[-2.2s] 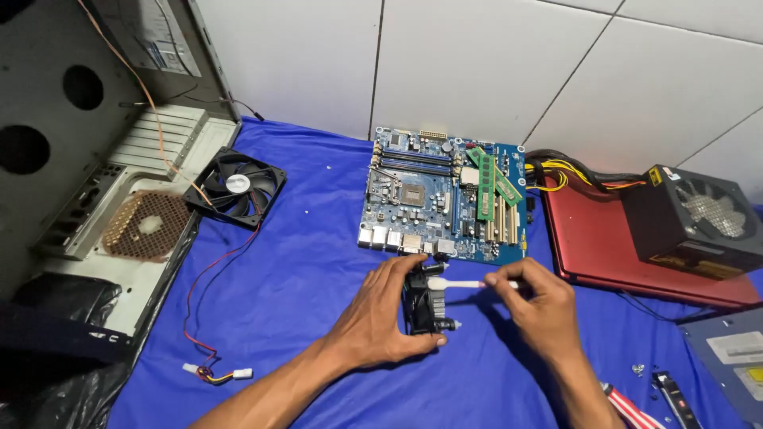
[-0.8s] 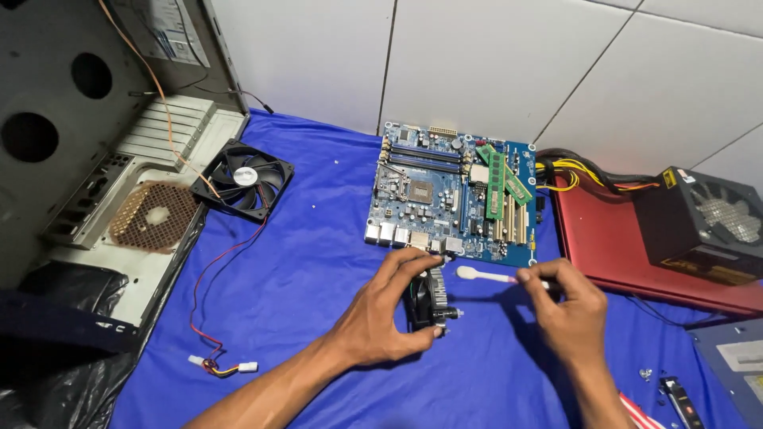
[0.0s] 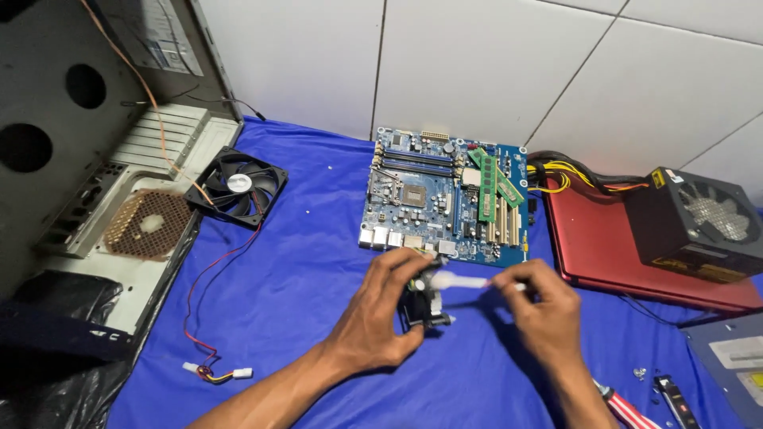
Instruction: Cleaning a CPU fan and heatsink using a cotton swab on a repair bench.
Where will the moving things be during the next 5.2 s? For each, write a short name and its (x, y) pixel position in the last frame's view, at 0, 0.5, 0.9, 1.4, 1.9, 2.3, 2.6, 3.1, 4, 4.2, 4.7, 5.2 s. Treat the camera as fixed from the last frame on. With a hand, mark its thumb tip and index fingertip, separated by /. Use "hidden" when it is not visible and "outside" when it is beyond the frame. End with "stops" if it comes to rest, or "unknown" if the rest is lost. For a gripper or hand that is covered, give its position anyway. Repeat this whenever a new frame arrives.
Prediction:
black CPU fan with heatsink: (423, 300) (422, 298) (421, 297) (423, 298) (425, 303) (424, 298) (429, 301) (418, 287) (417, 286) (415, 288) (419, 292) (406, 292)
white toothbrush: (476, 282) (487, 276) (484, 295) (484, 283) (473, 289) (505, 276) (497, 272) (488, 287) (481, 282) (481, 286) (475, 287) (482, 288)
left hand: (423, 325)/(427, 257) (417, 326)/(427, 257) (417, 325)/(427, 255) (419, 324)/(428, 256) (422, 325)/(438, 267) (439, 327)/(414, 251) (436, 337)/(432, 257) (407, 329)/(416, 246) (421, 321)/(409, 241) (411, 317)/(422, 253) (435, 332)/(431, 260) (424, 315)/(419, 263)
right hand: (494, 279)/(499, 284) (508, 272)/(514, 281) (505, 287)/(507, 291) (502, 275)/(507, 280) (493, 282)/(497, 286) (524, 270)/(526, 276) (518, 268)/(518, 273) (507, 278)/(512, 287) (499, 277)/(502, 282) (501, 278)/(502, 284) (494, 279)/(499, 285) (503, 279)/(510, 286)

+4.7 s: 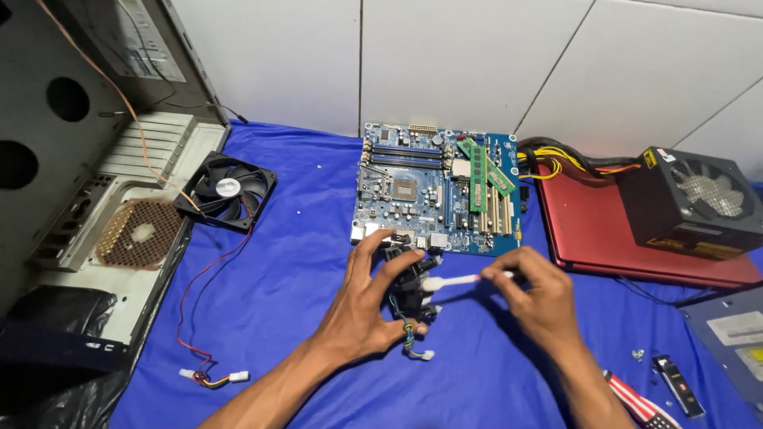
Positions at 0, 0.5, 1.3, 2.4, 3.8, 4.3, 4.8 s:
white toothbrush: (467, 279) (474, 280) (466, 281) (468, 276) (487, 271) (480, 270) (469, 275)
left hand: (427, 326)/(419, 254) (414, 310)/(407, 258) (413, 313)/(399, 232) (419, 318)/(417, 252) (420, 309)/(403, 243) (413, 305)/(406, 255) (435, 319)/(413, 255)
right hand: (486, 271)/(490, 276) (494, 269)/(501, 276) (485, 272)/(491, 280) (487, 269)/(491, 276) (506, 259)/(510, 268) (500, 262)/(504, 269) (490, 267)/(499, 273)

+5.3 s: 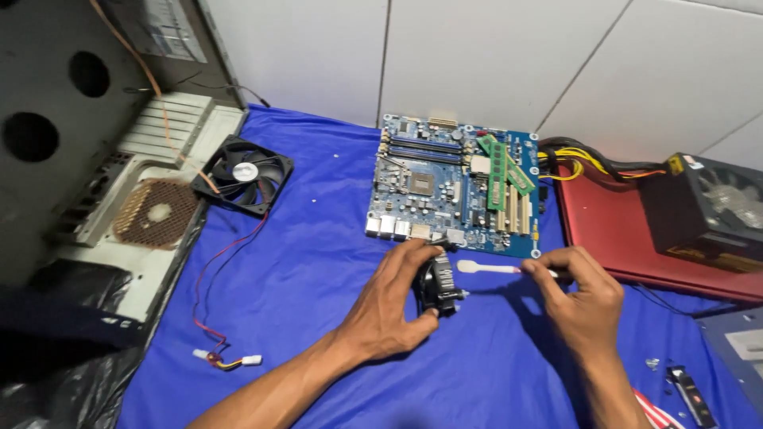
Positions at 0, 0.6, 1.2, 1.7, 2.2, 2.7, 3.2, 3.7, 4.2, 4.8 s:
white toothbrush: (504, 269) (478, 290) (510, 260) (499, 273) (500, 276) (508, 274) (485, 291) (499, 278) (485, 288) (526, 269)
left hand: (432, 316)/(439, 251) (468, 320)/(433, 254) (443, 304)/(419, 235) (425, 305)/(431, 239) (431, 323)/(432, 250) (454, 325)/(422, 240) (424, 313)/(432, 249) (452, 326)/(438, 259) (453, 329)/(435, 246) (448, 332)/(431, 248)
right hand: (527, 259)/(537, 271) (496, 279)/(504, 286) (529, 256)/(536, 262) (519, 265)/(525, 272) (518, 265)/(524, 272) (528, 265)/(533, 273) (501, 280)/(507, 286) (517, 270)/(522, 274) (505, 276)/(509, 283) (546, 261)/(553, 270)

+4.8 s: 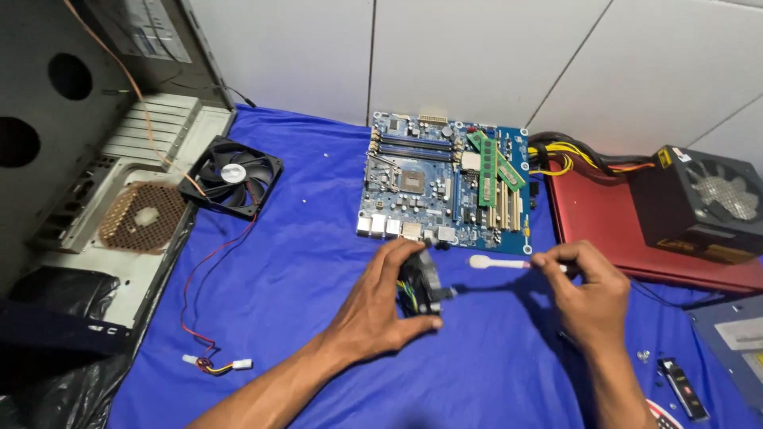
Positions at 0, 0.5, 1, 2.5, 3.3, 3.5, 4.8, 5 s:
black CPU fan with heatsink: (420, 286) (421, 282) (425, 286) (410, 272) (415, 275) (418, 272) (425, 285) (414, 275)
white toothbrush: (516, 263) (475, 286) (505, 269) (497, 272) (475, 269) (473, 271) (486, 273) (486, 267)
left hand: (440, 329)/(420, 245) (439, 320)/(420, 240) (448, 334)/(427, 247) (421, 307)/(411, 235) (422, 315)/(409, 226) (449, 320)/(406, 229) (421, 314)/(420, 245) (414, 298)/(404, 229)
right hand: (536, 255)/(543, 264) (492, 273)/(502, 281) (524, 259)/(530, 269) (518, 260)/(520, 268) (490, 258)/(500, 266) (490, 260)/(500, 269) (507, 261)/(512, 269) (506, 258)/(517, 266)

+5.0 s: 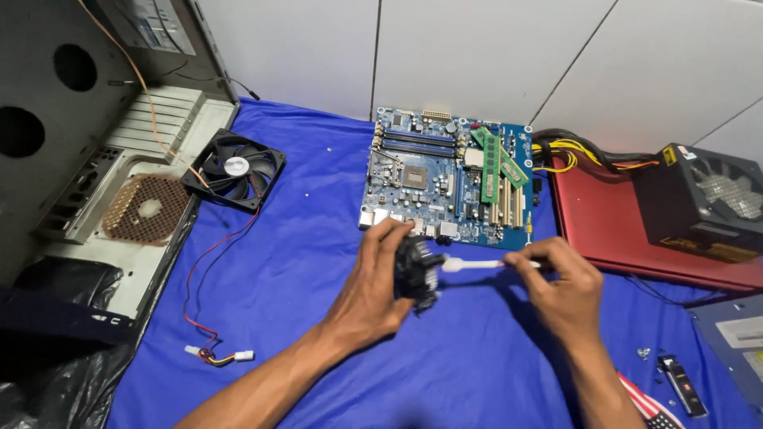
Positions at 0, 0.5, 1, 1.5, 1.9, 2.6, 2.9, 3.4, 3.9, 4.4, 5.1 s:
black CPU fan with heatsink: (416, 271) (418, 281) (418, 276) (415, 276) (420, 282) (420, 285) (421, 288) (422, 276) stops
white toothbrush: (489, 263) (484, 268) (466, 279) (488, 261) (488, 269) (486, 271) (494, 269) (470, 284) (484, 272) (479, 278) (499, 262)
left hand: (417, 294)/(407, 224) (429, 318)/(427, 247) (435, 315)/(420, 232) (419, 298)/(419, 232) (419, 306)/(426, 243) (410, 310)/(428, 247) (422, 324)/(432, 249) (429, 310)/(430, 240) (435, 314)/(429, 237) (428, 316)/(422, 239) (440, 318)/(419, 238)
right hand: (509, 255)/(520, 263) (502, 255)/(511, 267) (481, 265)/(493, 273) (511, 252)/(521, 263) (509, 259)/(516, 266) (503, 260)/(512, 268) (514, 258)/(522, 266) (487, 269)/(501, 275) (506, 256)/(515, 267) (499, 263)/(503, 272) (519, 256)/(515, 260)

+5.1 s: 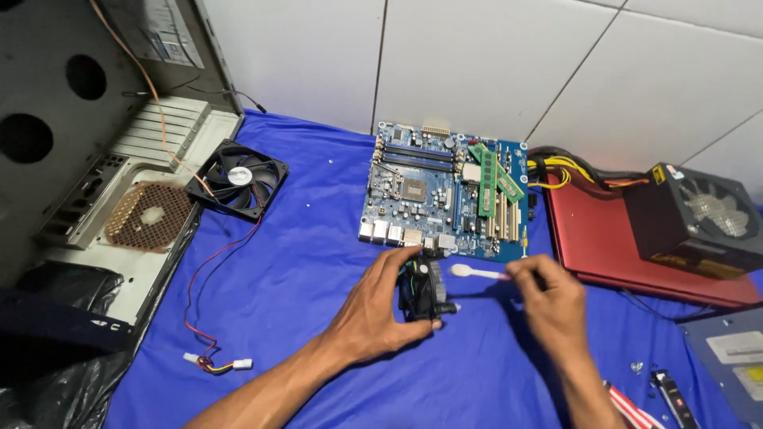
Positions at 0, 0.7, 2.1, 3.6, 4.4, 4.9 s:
white toothbrush: (495, 274) (473, 284) (489, 286) (474, 287) (484, 274) (470, 294)
left hand: (437, 327)/(418, 249) (429, 332)/(425, 256) (416, 327)/(421, 260) (441, 324)/(427, 251) stops
right hand: (514, 268)/(510, 272) (489, 274)/(493, 284) (513, 268)/(515, 277) (489, 279)/(497, 286) (500, 267)/(513, 278) (483, 284)/(496, 289)

